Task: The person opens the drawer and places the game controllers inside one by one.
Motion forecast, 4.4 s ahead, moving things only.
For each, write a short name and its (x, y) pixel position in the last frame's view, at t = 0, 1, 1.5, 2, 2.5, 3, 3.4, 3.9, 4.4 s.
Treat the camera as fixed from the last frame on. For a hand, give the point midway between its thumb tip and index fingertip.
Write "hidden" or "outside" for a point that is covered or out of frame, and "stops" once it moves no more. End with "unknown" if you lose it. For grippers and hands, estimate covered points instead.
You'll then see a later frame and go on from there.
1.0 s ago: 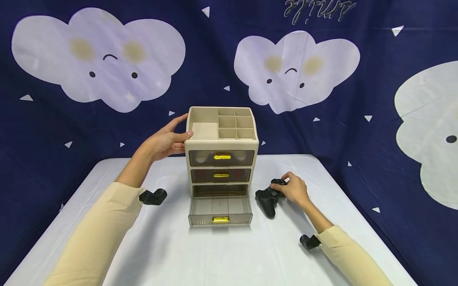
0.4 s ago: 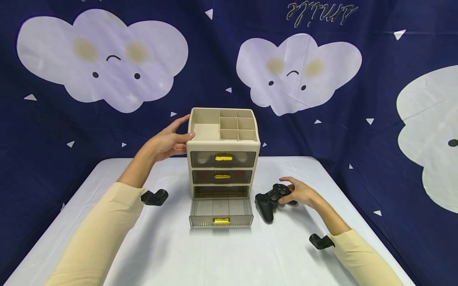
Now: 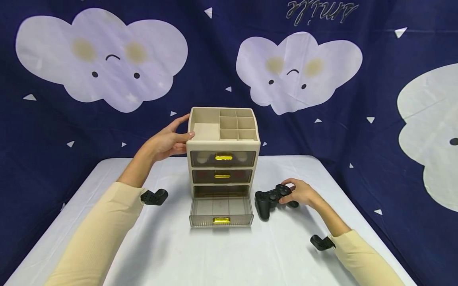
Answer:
black game controller: (274, 197) (278, 192) (277, 189) (261, 188) (250, 191) (238, 193) (233, 196) (227, 196) (223, 198)
right hand: (281, 194) (284, 190) (282, 185) (267, 185) (256, 188) (244, 188) (238, 191) (232, 191) (230, 192)

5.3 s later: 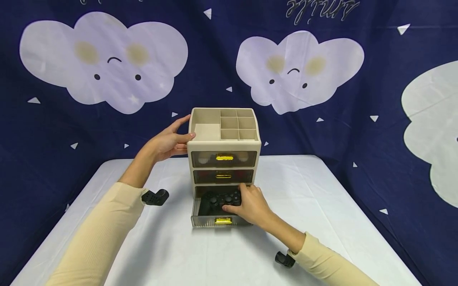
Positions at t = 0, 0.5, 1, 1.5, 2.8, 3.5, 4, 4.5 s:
translucent drawer with gold handle: (223, 216) (223, 216) (223, 216) (223, 216) (223, 198) (224, 193) stops
right hand: (231, 197) (232, 200) (237, 195) (246, 204) (246, 185) (245, 182) stops

